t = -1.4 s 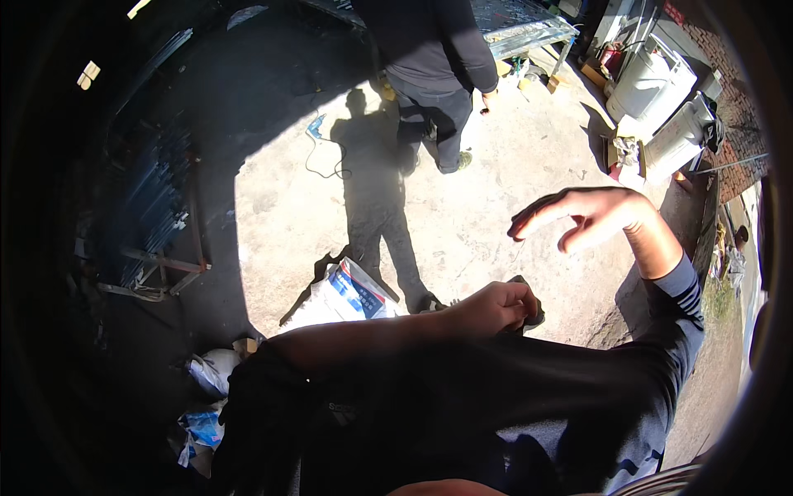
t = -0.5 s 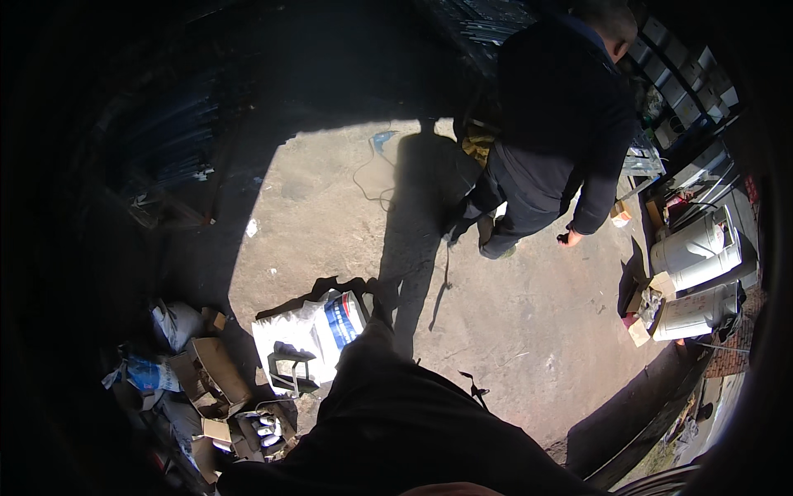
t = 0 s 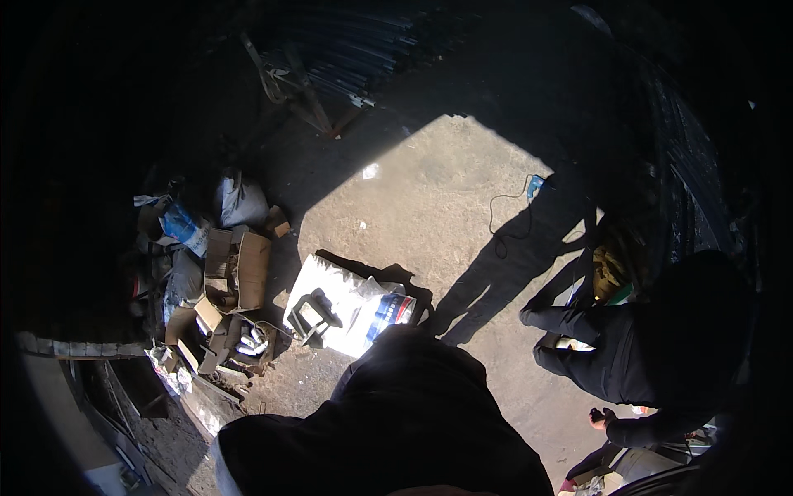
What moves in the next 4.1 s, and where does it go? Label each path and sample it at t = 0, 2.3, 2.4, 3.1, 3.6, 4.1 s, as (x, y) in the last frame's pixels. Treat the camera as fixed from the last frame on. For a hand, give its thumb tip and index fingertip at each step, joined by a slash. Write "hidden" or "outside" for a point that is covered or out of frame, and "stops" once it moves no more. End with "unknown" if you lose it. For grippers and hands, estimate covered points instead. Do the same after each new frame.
left hand: (336, 365)/(337, 367) (523, 34)/(519, 33) (531, 24)/(528, 20) (525, 3)/(518, 9) outside/(512, 3) (485, 6)/(487, 10)
right hand: (500, 355)/(497, 353) (531, 25)/(524, 28) (534, 24)/(528, 27) (524, 10)/(523, 13) (524, 3)/(519, 4) outside

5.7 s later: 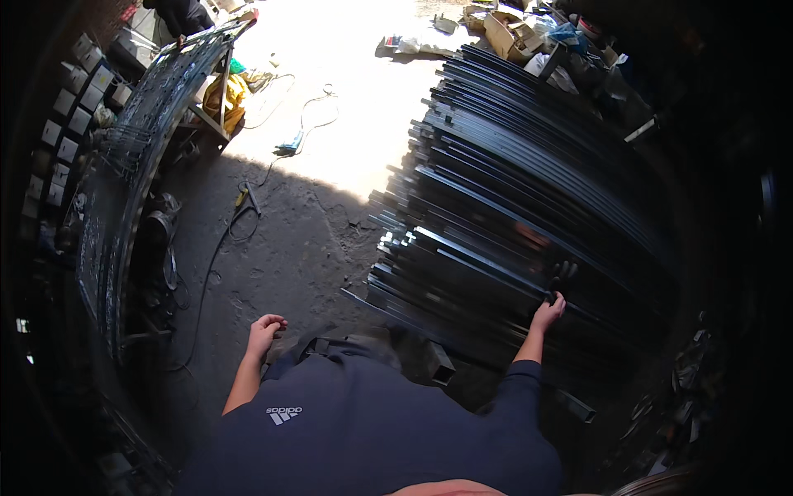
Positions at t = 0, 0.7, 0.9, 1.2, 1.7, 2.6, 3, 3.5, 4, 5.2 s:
left hand: (278, 325)/(282, 321) (205, 326)/(186, 305) (186, 329)/(174, 316) (172, 320)/(170, 318) (183, 289)/(184, 293) (242, 352)/(239, 344) (269, 352)/(277, 349) (290, 333)/(304, 331) (306, 308)/(316, 307) (369, 206)/(386, 216)
right hand: (549, 296)/(557, 293) (192, 334)/(192, 300) (185, 334)/(173, 320) (172, 317)/(171, 313) (192, 268)/(190, 267) (294, 348)/(297, 337) (262, 354)/(267, 352) (297, 355)/(303, 359) (318, 315)/(316, 320) (369, 265)/(366, 260)

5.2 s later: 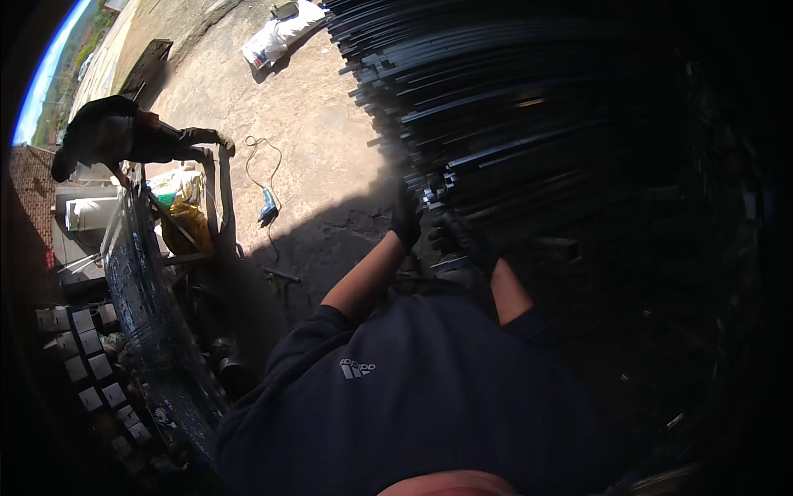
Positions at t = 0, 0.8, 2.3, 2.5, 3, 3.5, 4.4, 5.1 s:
bundle of long metal tubes: hidden (541, 147) (533, 177) (542, 176) (554, 168) (524, 192) (455, 241) (492, 243)
left hand: (398, 184)/(413, 181) (455, 152)/(469, 166) (465, 200)/(459, 192) (498, 201)/(496, 175) (510, 199)/(509, 168) (435, 227)/(447, 193) (405, 280)/(408, 283) (343, 331)/(339, 314)
right hand: (446, 228)/(437, 227) (514, 162)/(510, 164) (544, 190)/(536, 176) (536, 189)/(536, 181) (533, 188)/(525, 188) (495, 216)/(480, 205) (452, 262)/(432, 258) (524, 234)/(513, 223)

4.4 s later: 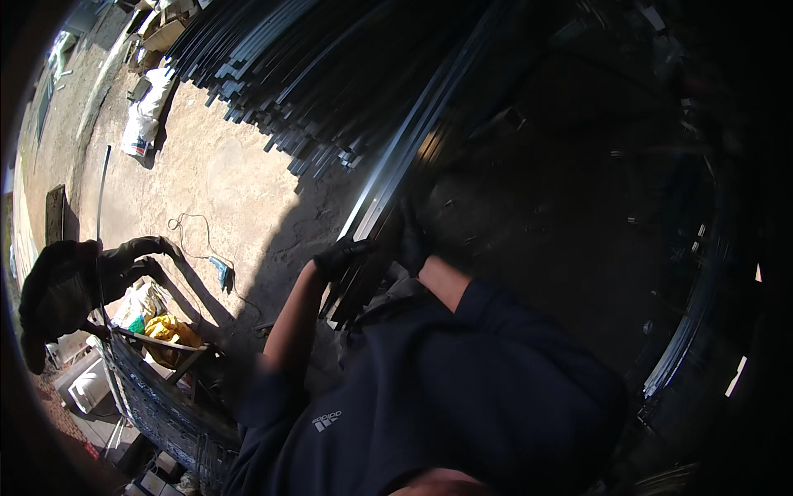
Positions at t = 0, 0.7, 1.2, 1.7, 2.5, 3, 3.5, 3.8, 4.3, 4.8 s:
bundle of long metal tubes: (394, 180) (432, 162) (416, 230) (358, 399) (292, 479) outside outside outside outside outside
left hand: (369, 247)/(376, 249) (348, 336)/(334, 322) (369, 386)/(350, 375) (374, 420)/(354, 417) (396, 477)/(390, 479) (391, 492)/(395, 492) outside (337, 492)/(346, 490) (335, 487)/(338, 481) (389, 479)/(389, 474)
right hand: (403, 202)/(382, 211) (457, 137)/(440, 132) (391, 148)/(384, 156) (286, 297)/(291, 313) (282, 460)/(288, 463) (306, 495)/outside outside outside (308, 490)/(302, 487) (340, 494)/outside

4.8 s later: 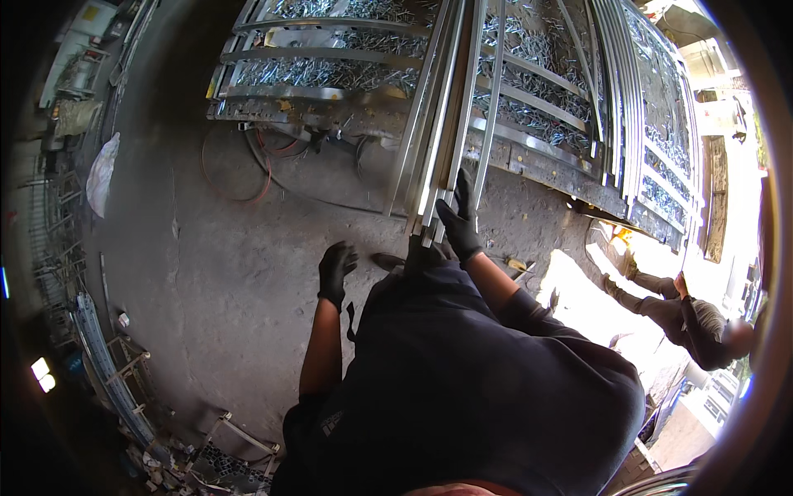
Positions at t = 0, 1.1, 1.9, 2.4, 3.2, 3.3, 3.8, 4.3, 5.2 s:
bundle of long metal tubes: (454, 68) (492, 63) stops
single long metal tube: hidden (378, 30) (256, 116) (234, 199) (227, 190) (228, 189) (253, 182) (248, 167) (258, 153)
left hand: (344, 249)/(346, 243) (191, 218)/(197, 210) (242, 138)/(249, 149) (234, 187)/(234, 201) (248, 130)/(252, 128) (246, 128)/(249, 128) (207, 142)/(210, 144) (170, 164)/(172, 166) (174, 139)/(177, 141)
right hand: (442, 203)/(460, 171) (348, 120)/(345, 130) (226, 262)/(228, 270) (222, 297)/(219, 306) (208, 312)/(204, 320) (207, 312)/(206, 319) (232, 287)/(231, 285) (231, 270)/(229, 268) (230, 270)/(227, 269)

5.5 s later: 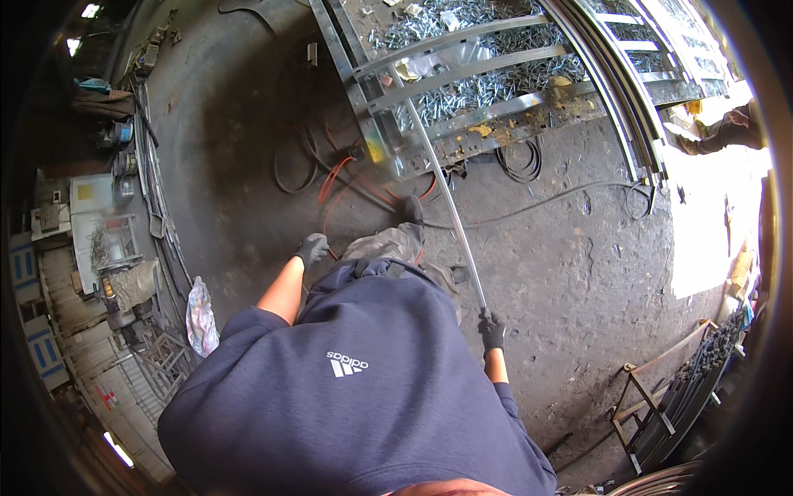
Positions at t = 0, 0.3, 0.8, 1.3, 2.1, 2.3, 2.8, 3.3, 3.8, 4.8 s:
single long metal tube: (444, 186) (413, 114) (420, 129) (383, 48) stops
left hand: (326, 238)/(327, 238) (329, 244)/(329, 246) (327, 242)/(329, 242) (331, 221)/(333, 219) (332, 221)/(333, 222) (331, 221)/(334, 221) (334, 225)/(336, 227) (325, 223)/(327, 224) (320, 223)/(320, 226) (316, 248)/(317, 248)
right hand: (485, 314)/(481, 316) (460, 242)/(460, 239) (464, 285)/(471, 285) (424, 162)/(435, 168) (435, 172)/(439, 178) (433, 171)/(437, 178) (433, 173)/(435, 175) (434, 177)/(436, 180) (443, 194)/(440, 194) (428, 186)/(427, 174)

